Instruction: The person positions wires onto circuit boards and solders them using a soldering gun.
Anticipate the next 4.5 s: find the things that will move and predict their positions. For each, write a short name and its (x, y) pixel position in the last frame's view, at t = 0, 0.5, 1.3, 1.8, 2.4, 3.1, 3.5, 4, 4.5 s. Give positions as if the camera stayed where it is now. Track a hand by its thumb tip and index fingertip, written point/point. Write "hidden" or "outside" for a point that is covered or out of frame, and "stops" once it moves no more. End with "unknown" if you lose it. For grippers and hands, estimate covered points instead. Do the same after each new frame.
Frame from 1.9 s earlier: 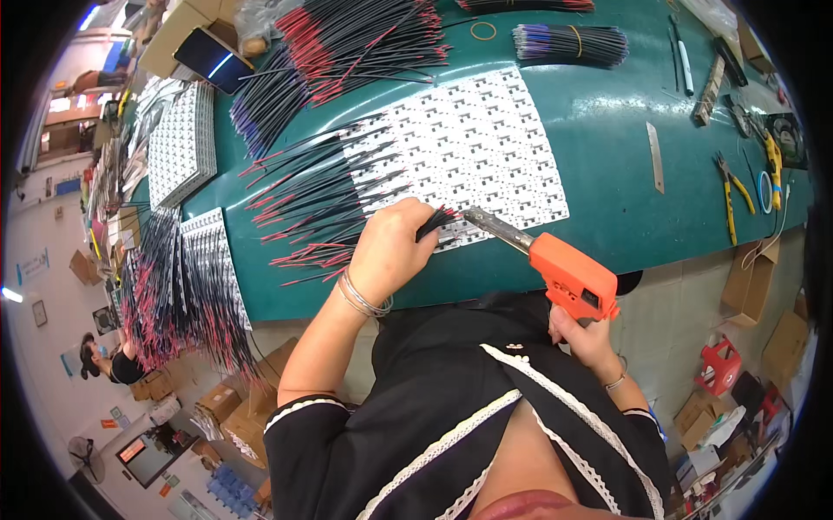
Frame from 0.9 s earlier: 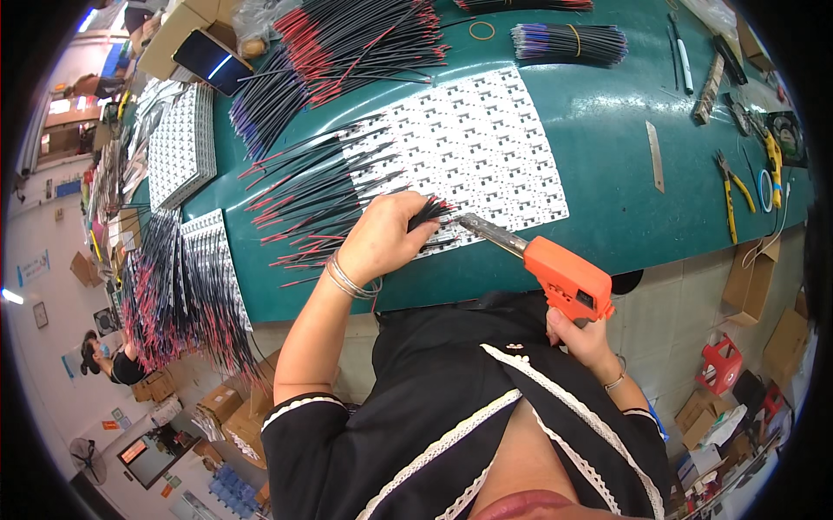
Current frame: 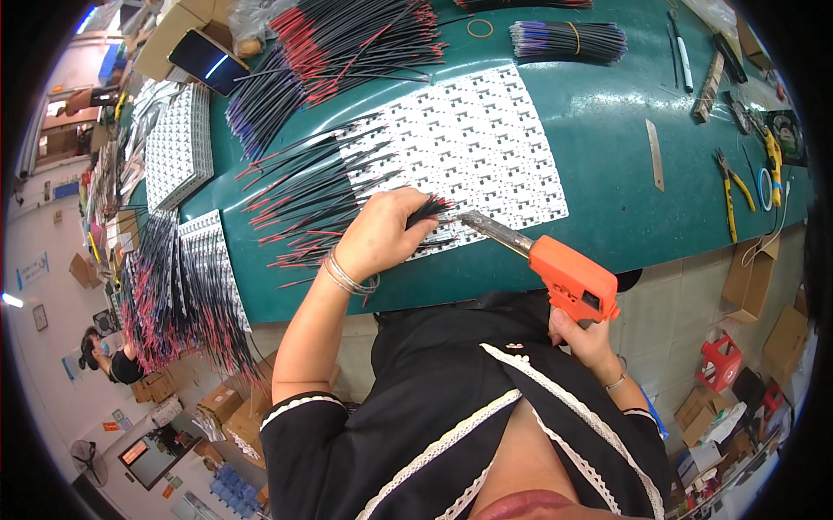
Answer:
orange soldering gun: (564, 269) (560, 268) (566, 267) (557, 270) (562, 269) (563, 267) (561, 271) (562, 271) (581, 255)
small bunch of black wires with colored tips: (426, 211) (427, 215) (428, 214) (426, 210) (426, 214) (427, 214) (427, 214) (436, 221) (407, 191)
right hand: (551, 313)/(551, 295) (550, 310)/(549, 297) (553, 313)/(553, 286) (549, 311)/(547, 296) (553, 310)/(551, 295) (554, 310)/(551, 290) (554, 312)/(552, 297) (549, 317)/(549, 291) (568, 297)/(562, 273)

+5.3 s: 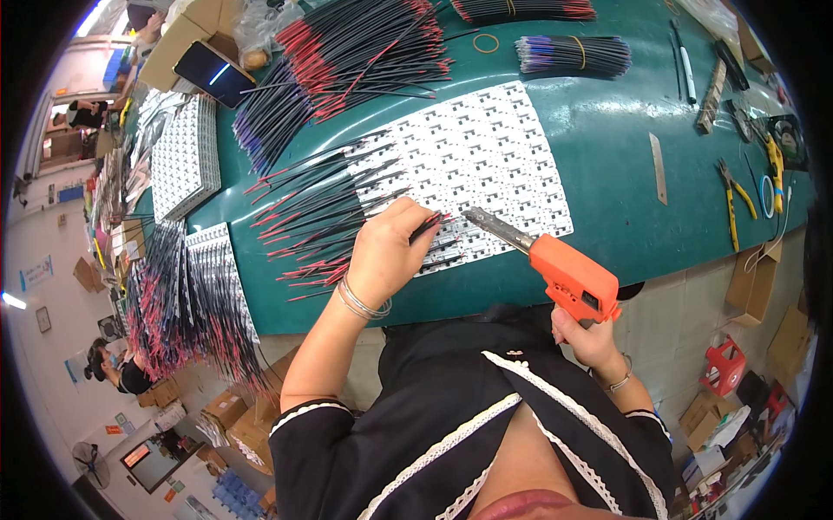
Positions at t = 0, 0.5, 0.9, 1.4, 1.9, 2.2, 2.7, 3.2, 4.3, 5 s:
orange soldering gun: (564, 269) (561, 271) (556, 272) (565, 271) (561, 273) (575, 262) (565, 255) (556, 254) (558, 258) (571, 242)
small bunch of black wires with colored tips: (426, 226) (430, 224) (431, 224) (432, 222) (434, 225) (432, 222) (417, 211) (428, 214) (434, 213) (405, 196)
left hand: (434, 228)/(429, 220) (438, 229)/(432, 222) (437, 228)/(432, 222) (438, 227)/(431, 220) (442, 229)/(434, 227) (438, 228)/(435, 218) (428, 213)/(424, 204) (432, 216)/(430, 209) (435, 217)/(434, 209) (416, 201)/(409, 187)
right hand: (557, 308)/(554, 294) (553, 312)/(553, 297) (550, 313)/(550, 298) (557, 310)/(556, 302) (554, 311)/(554, 302) (562, 309)/(561, 286) (558, 295)/(553, 280) (548, 298)/(545, 270) (552, 298)/(551, 291) (563, 282)/(557, 268)

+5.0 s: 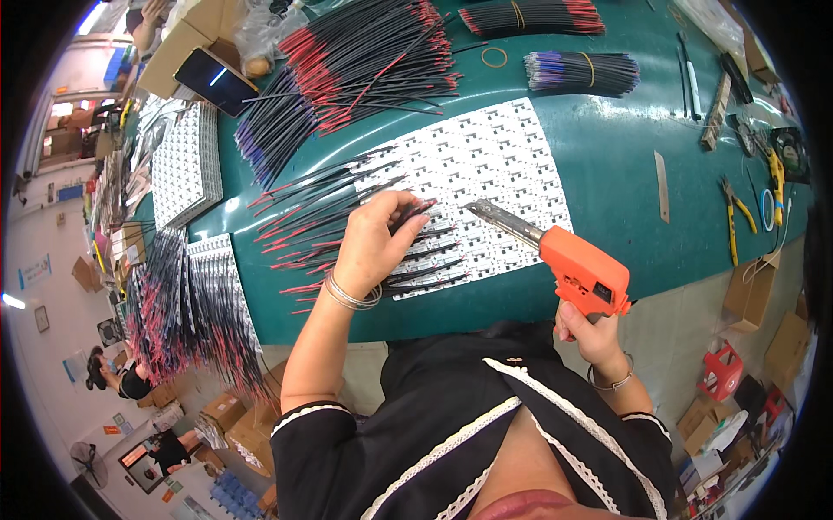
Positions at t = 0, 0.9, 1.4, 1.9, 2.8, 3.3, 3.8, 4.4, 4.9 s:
orange soldering gun: (574, 261) (558, 257) (553, 258) (553, 256) (557, 261) (571, 246) (559, 238) (554, 241) (549, 241)
small bunch of black wires with colored tips: (410, 213) (422, 213) (427, 212) (427, 211) (430, 212) (427, 211) (418, 200) (425, 203) (426, 205)
left hand: (421, 218)/(414, 204) (432, 217)/(426, 207) (433, 215)/(430, 208) (434, 215)/(429, 208) (435, 218)/(430, 210) (434, 217)/(432, 208) (428, 206)/(423, 194) (429, 204)/(428, 196) (428, 206)/(430, 200)
right hand: (566, 301)/(559, 286) (553, 299)/(551, 278) (546, 301)/(544, 277) (548, 299)/(545, 274) (548, 303)/(547, 273) (563, 285)/(560, 286) (553, 278)/(552, 277) (546, 286)/(544, 259) (544, 284)/(542, 264)

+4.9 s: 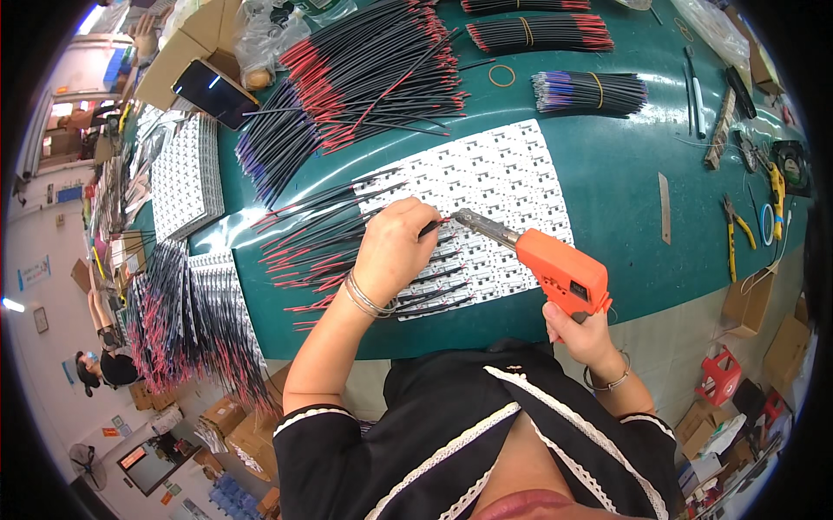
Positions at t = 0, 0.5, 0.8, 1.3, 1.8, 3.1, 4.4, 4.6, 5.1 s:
orange soldering gun: (552, 264) (560, 265) (554, 266) (607, 242) (591, 252) (571, 257) (660, 222) (637, 212) (574, 236)
small bunch of black wires with colored tips: (431, 226) (431, 227) (433, 226) (433, 224) hidden (429, 198) (217, 242) (260, 192) (416, 195)
left hand: (433, 228)/(435, 221) (433, 226)/(435, 220) (436, 226)/(436, 221) (436, 227)/(436, 221) (318, 195)/(320, 183) (441, 215)/(426, 213) (224, 229)/(229, 224) (276, 187)/(272, 180) (428, 204)/(420, 196)
right hand: (546, 307)/(544, 286) (551, 308)/(549, 279) (548, 309)/(545, 285) (587, 288)/(580, 263) (575, 299)/(570, 272) (557, 300)/(554, 290) (639, 265)/(631, 234) (615, 258)/(607, 225) (564, 278)/(561, 269)

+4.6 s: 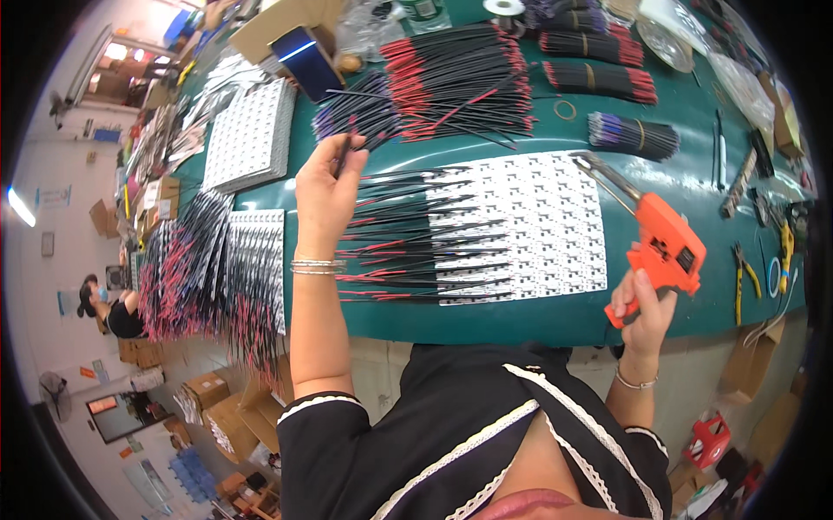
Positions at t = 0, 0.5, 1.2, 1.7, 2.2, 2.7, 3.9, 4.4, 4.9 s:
orange soldering gun: (661, 233) (607, 251) (586, 256) (596, 257) (589, 260) (613, 237) (590, 237) stops
small bunch of black wires with colored tips: (344, 153) (479, 193) (482, 202) (484, 200) (486, 199) (486, 197) (480, 183) stops
left hand: (361, 153)/(357, 147) (489, 203)/(481, 195) (488, 207)/(481, 202) (486, 207)/(481, 202) (485, 209)/(482, 204) (490, 208)/(484, 202) (487, 190)/(479, 187) stops
right hand: (641, 269)/(636, 243) (595, 285)/(593, 279) (578, 289)/(574, 283) (587, 290)/(581, 286) (580, 292)/(579, 294) (598, 274)/(593, 262) (583, 272)/(578, 263) stops

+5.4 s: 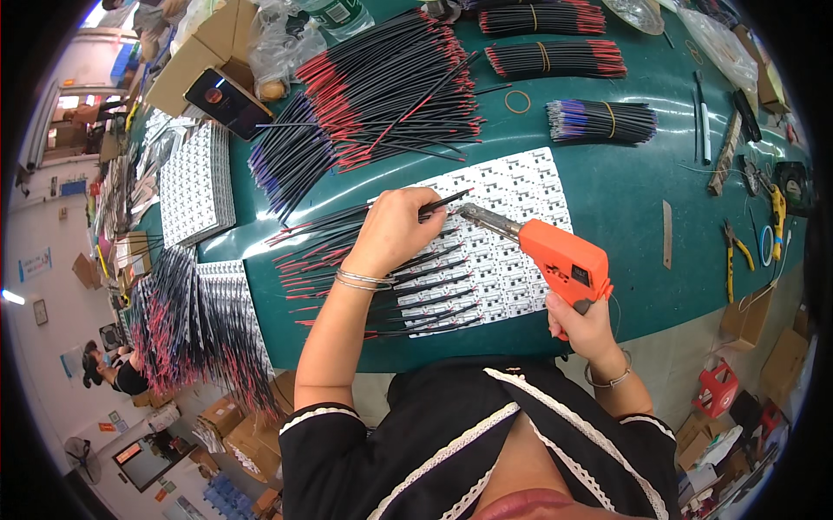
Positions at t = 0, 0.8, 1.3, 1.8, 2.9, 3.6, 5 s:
orange soldering gun: (556, 253) (579, 219) (556, 229) (557, 231) (559, 234) (581, 222) (552, 214)
small bunch of black wires with colored tips: (436, 204) (420, 181) (419, 194) (422, 198) (429, 195) (428, 194) (421, 190)
left hand: (442, 213)/(435, 206) (423, 189)/(422, 176) (431, 200)/(424, 194) (435, 198)/(427, 192) (435, 200)/(429, 197) (435, 199)/(425, 198) (430, 190)/(429, 185)
right hand: (549, 293)/(550, 291) (567, 264)/(565, 254) (552, 271)/(548, 263) (550, 275)/(546, 263) (552, 274)/(552, 270) (567, 265)/(564, 259) (547, 255)/(545, 248)

